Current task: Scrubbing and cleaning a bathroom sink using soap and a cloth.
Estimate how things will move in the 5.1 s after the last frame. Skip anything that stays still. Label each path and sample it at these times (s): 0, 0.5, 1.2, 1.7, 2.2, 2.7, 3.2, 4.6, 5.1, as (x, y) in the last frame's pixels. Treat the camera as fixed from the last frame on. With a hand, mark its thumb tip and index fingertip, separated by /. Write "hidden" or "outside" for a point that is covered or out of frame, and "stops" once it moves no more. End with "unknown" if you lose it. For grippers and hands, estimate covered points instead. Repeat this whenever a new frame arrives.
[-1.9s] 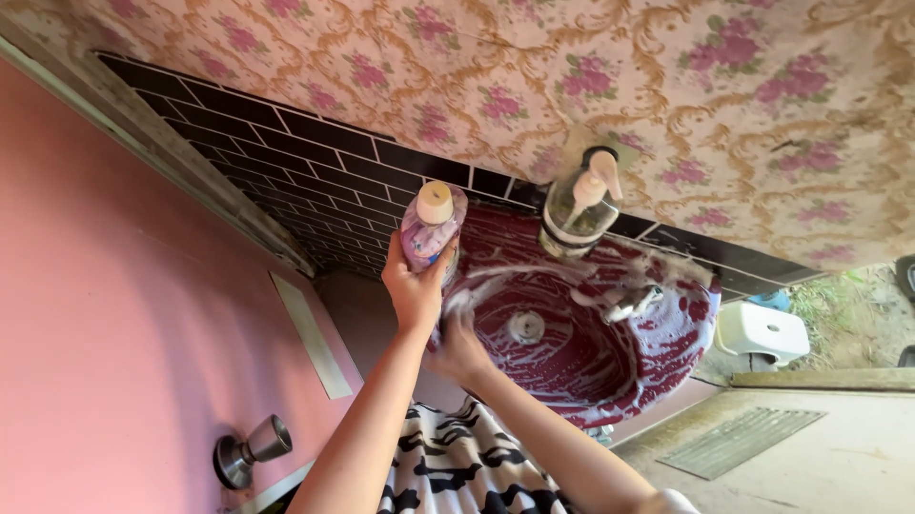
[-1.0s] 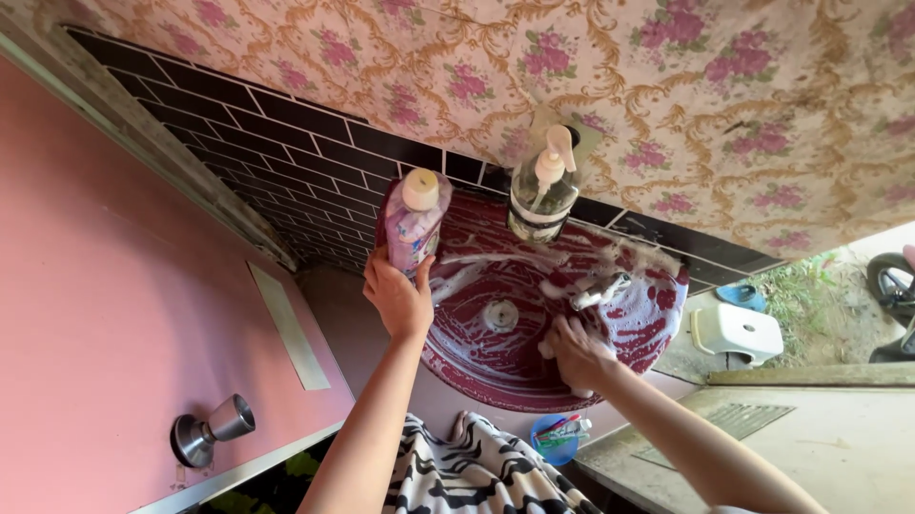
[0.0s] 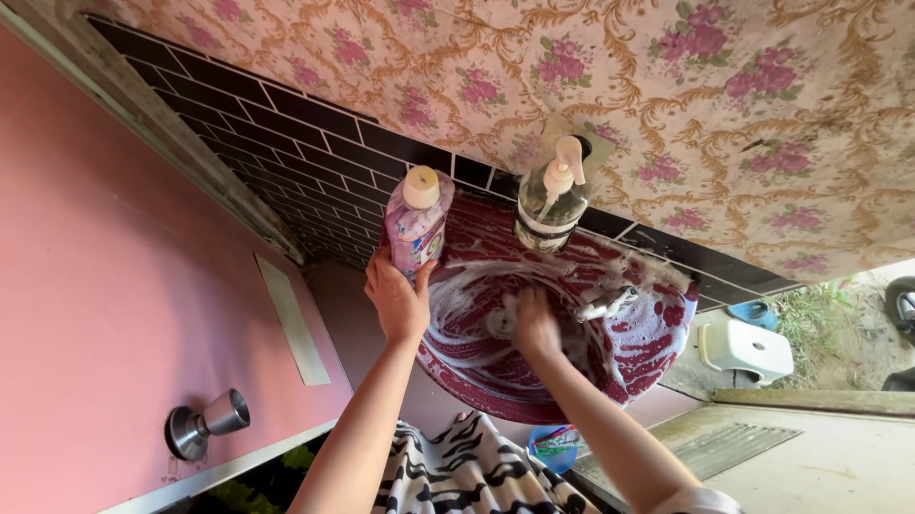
small soapy cloth: (515, 311) (488, 271) (503, 274) (541, 334) (438, 336) (497, 295) (505, 373) (505, 393) (442, 366)
right hand: (522, 307)/(527, 286) (511, 266)/(492, 261) (515, 268)/(493, 266) (529, 331)/(536, 323) (434, 342)/(434, 321) (503, 311)/(501, 280) (507, 378)/(490, 370) (519, 428)/(480, 382) (457, 403)/(447, 357)

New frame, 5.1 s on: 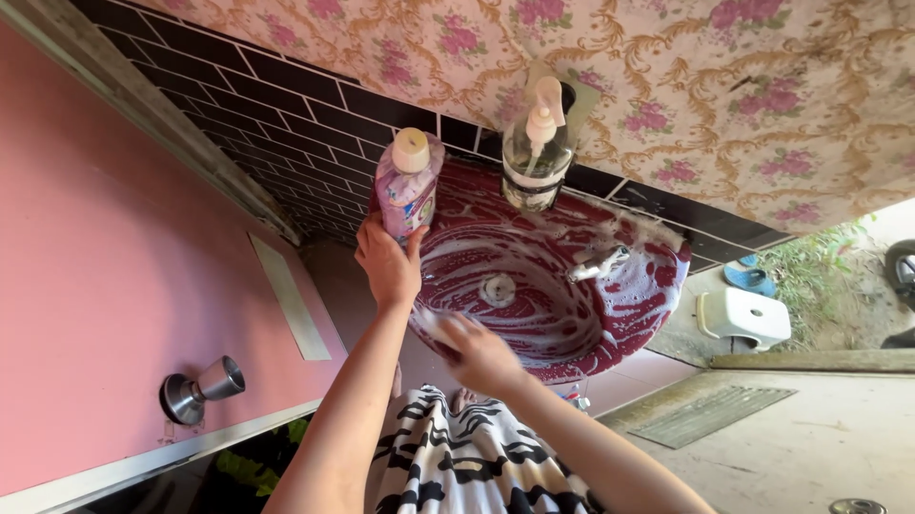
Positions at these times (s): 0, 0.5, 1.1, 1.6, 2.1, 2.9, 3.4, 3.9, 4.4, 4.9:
purple SoSoft bottle with cream cap: (407, 187) (400, 186) (415, 169) (407, 153) (399, 135) (385, 132) (325, 132) (322, 150) (273, 130) (280, 142)
small soapy cloth: (435, 327) (486, 358) (704, 297) (686, 293) (574, 382) (542, 371) (431, 331) (347, 311) (397, 216) (407, 200)
left hand: (427, 226)/(382, 214) (422, 227)/(377, 216) (446, 212)/(404, 200) (441, 204)/(396, 192) (434, 196)/(386, 185) (417, 194)/(370, 186) (362, 177)/(300, 162) (340, 162)/(313, 142) (295, 144)/(260, 118) (302, 151)/(271, 134)
right hand: (451, 362)/(440, 318) (463, 380)/(473, 352) (727, 287)/(726, 270) (699, 281)/(698, 268) (622, 381)/(605, 348) (549, 352)/(586, 371) (406, 329)/(405, 315) (335, 341)/(327, 306) (381, 221)/(388, 206) (403, 212)/(383, 199)

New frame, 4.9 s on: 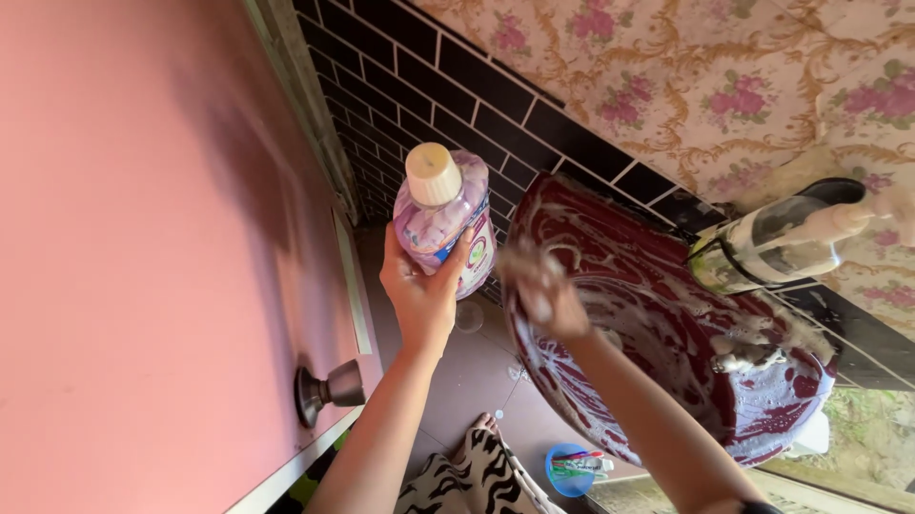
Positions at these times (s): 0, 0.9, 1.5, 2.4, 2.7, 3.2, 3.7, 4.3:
purple SoSoft bottle with cream cap: (443, 221) (501, 233) (545, 232) (555, 237) (537, 227) (540, 230) stops
small soapy cloth: (523, 271) (523, 287) (615, 379) (525, 389) (607, 364) (605, 357) (597, 312) (614, 306)
left hand: (465, 236)/(432, 210) (528, 250)/(490, 227) (569, 251)/(532, 238) (578, 269)/(536, 231) (559, 271)/(519, 242) stops
right hand: (518, 282)/(498, 264) (505, 295)/(498, 278) (581, 403)/(611, 356) (516, 418)/(522, 377) (583, 388)/(565, 346) (582, 391)/(575, 345) (603, 343)/(569, 308) (628, 343)/(622, 321)

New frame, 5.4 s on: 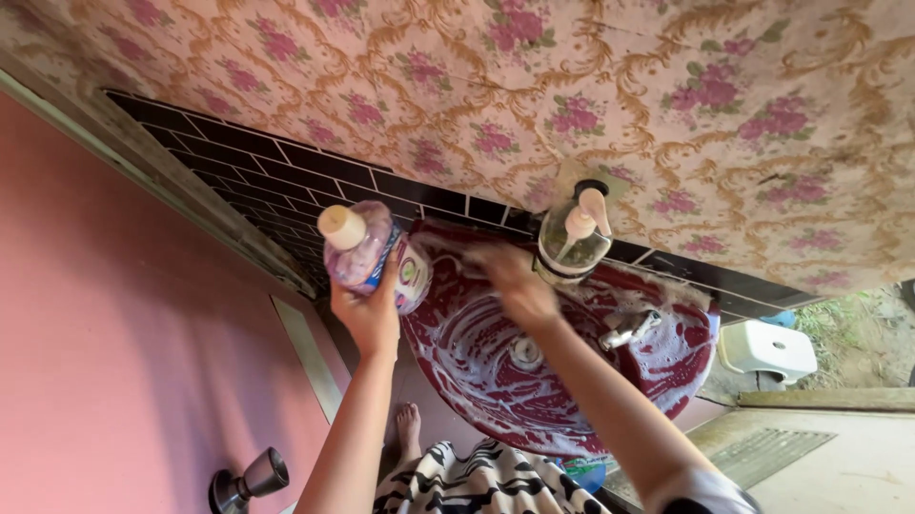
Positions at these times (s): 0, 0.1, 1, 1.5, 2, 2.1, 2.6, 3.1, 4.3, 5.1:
purple SoSoft bottle with cream cap: (372, 256) (365, 255) (359, 241) (380, 248) (433, 249) (435, 247) (428, 248) (428, 246) (434, 246) (435, 251)
small soapy cloth: (486, 258) (445, 241) (446, 246) (459, 338) (451, 368) (500, 391) (699, 317) (691, 299) (618, 364) (617, 292)
left hand: (391, 255)/(351, 237) (383, 255)/(349, 240) (377, 247)/(345, 231) (406, 255)/(373, 236) (460, 268)/(421, 248) (463, 270)/(421, 252) (461, 273)/(414, 251) (463, 274)/(416, 248) (463, 275)/(420, 256) (460, 277)/(422, 260)
right hand: (491, 255)/(472, 252) (453, 245)/(434, 240) (464, 257)/(454, 236) (434, 390)/(449, 325) (445, 411)/(452, 365) (491, 423)/(492, 387) (676, 331)/(680, 321) (677, 311)/(681, 297) (607, 368)/(606, 344) (564, 279)/(618, 289)

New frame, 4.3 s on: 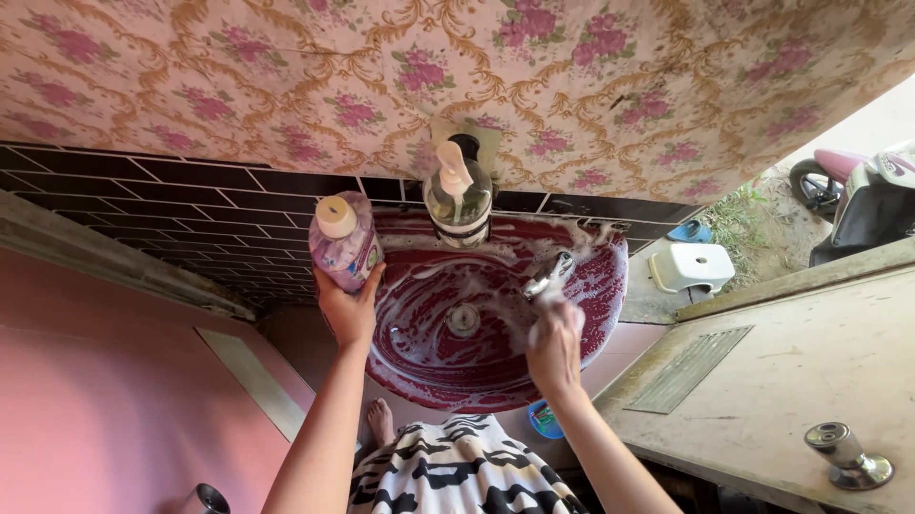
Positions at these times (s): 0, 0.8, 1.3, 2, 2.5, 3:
small soapy cloth: (550, 317) (541, 249) (535, 247) (523, 244) (511, 264) (466, 268)
right hand: (541, 323)/(537, 300) (490, 248)/(541, 245) (493, 250)/(552, 226) (488, 266)/(529, 226) (511, 295)/(507, 258) (499, 298)/(472, 275)

